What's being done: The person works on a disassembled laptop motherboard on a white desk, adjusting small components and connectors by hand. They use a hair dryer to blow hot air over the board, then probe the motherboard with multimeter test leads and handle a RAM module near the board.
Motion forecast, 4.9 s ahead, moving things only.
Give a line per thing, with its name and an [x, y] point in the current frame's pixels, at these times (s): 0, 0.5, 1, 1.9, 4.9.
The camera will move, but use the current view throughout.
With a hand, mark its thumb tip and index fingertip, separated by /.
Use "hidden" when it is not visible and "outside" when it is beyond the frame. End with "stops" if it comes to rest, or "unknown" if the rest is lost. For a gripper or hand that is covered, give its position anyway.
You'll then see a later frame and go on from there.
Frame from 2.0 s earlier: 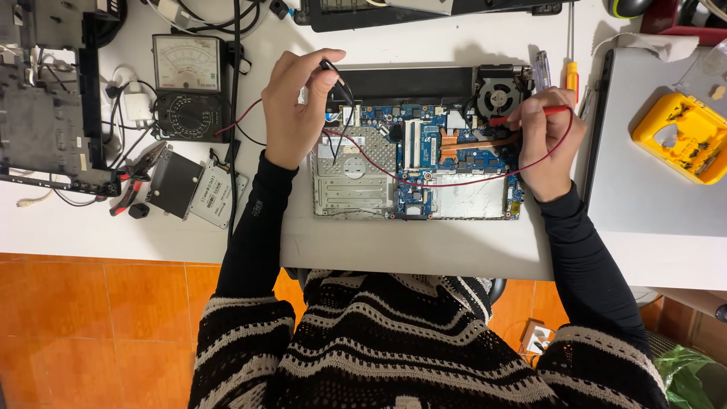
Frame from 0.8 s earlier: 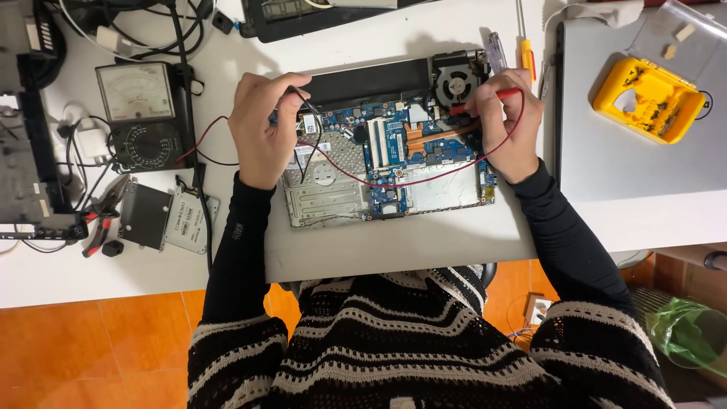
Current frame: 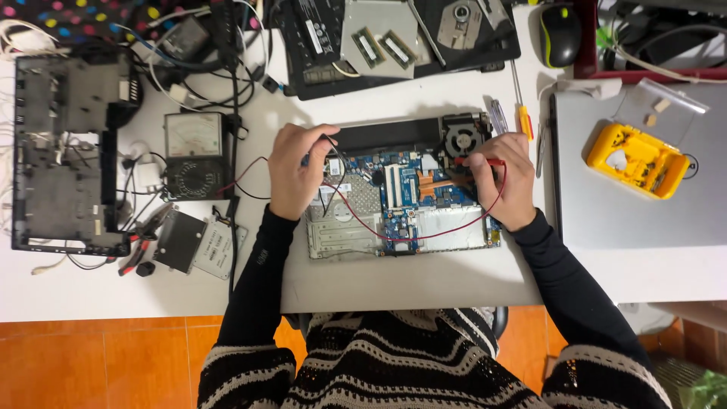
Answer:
black multimeter test probe: [331, 141] [329, 141] [330, 142] [331, 141] [264, 117]
left hand: [329, 139]/[332, 128] [328, 140]/[332, 128] [330, 141]/[333, 129] [330, 140]/[335, 128] [246, 134]/[246, 134]
right hand: [475, 153]/[472, 163] [473, 154]/[472, 164] [472, 158]/[471, 166] [472, 158]/[470, 165] outside

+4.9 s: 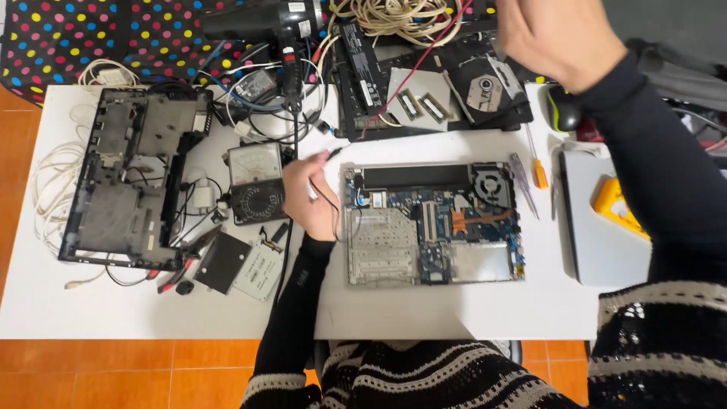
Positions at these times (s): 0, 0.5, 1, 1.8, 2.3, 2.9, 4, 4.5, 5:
red multimeter test probe: hidden hidden hidden [242, 125] [256, 115] stops
black multimeter test probe: [331, 156] [256, 151] [172, 145] hidden hidden hidden [299, 202] stops
green RAM module: [435, 108] [435, 108] [435, 108] [435, 108] [435, 108] hidden [449, 74] [455, 156] [458, 169]
left hand: [321, 165]/[324, 164] [232, 173]/[230, 158] [179, 179]/[183, 167] [234, 212]/[226, 169] [347, 207]/[347, 196] [373, 169]/[374, 152] [366, 120]/[365, 105] [438, 165]/[436, 144] [446, 175]/[442, 171]

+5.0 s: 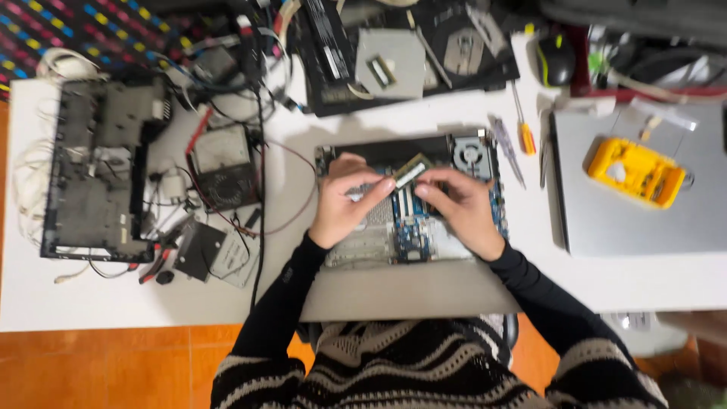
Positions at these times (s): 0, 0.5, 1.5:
green RAM module: [409, 172] [411, 180] [432, 180]
left hand: [389, 186]/[386, 180] [394, 193]/[393, 185] [356, 165]/[357, 156]
right hand: [421, 191]/[420, 177] [422, 191]/[418, 187] [442, 184]/[441, 163]

